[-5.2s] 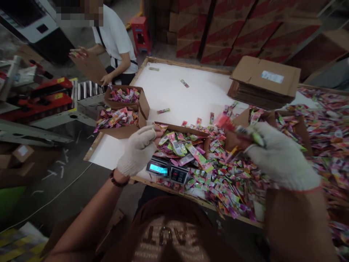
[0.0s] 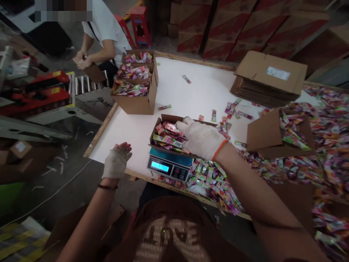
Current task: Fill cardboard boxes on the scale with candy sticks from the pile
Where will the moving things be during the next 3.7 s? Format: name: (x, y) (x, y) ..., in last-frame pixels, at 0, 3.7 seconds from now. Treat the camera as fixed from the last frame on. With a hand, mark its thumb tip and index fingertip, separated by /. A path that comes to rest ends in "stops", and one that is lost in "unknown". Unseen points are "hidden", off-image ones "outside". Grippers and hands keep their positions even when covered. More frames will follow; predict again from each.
left hand: (117, 144)/(126, 144) (137, 127)/(140, 132)
right hand: (188, 140)/(176, 127) (219, 158)/(207, 150)

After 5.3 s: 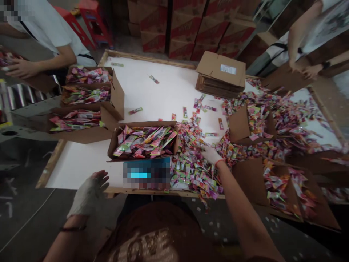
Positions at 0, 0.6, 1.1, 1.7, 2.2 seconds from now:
small bunch of candy sticks: hidden hidden (188, 167) (181, 129) hidden
left hand: (99, 174)/(104, 172) (100, 175)/(104, 174) (97, 163)/(102, 162) (98, 162)/(102, 162) (89, 154)/(95, 153)

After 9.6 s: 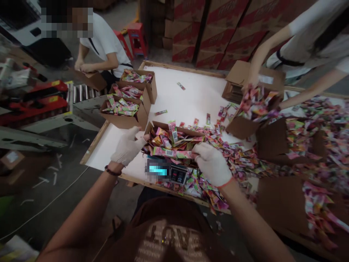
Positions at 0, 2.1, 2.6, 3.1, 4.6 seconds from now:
open cardboard box of candy: (173, 143) (124, 110) stops
open cardboard box of candy: (289, 140) (233, 140) (226, 123) (183, 141) (183, 141)
right hand: (196, 153)/(195, 156) (240, 168)/(233, 165) (230, 157)/(221, 156) (203, 156)/(194, 151) (223, 144)/(217, 135)

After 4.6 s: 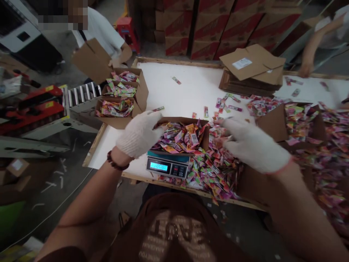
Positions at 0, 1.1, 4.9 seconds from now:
left hand: (167, 127)/(166, 123) (186, 119)/(188, 113) (126, 135)/(129, 136)
right hand: (220, 135)/(213, 127) (225, 134)/(222, 127) (216, 141)/(205, 134)

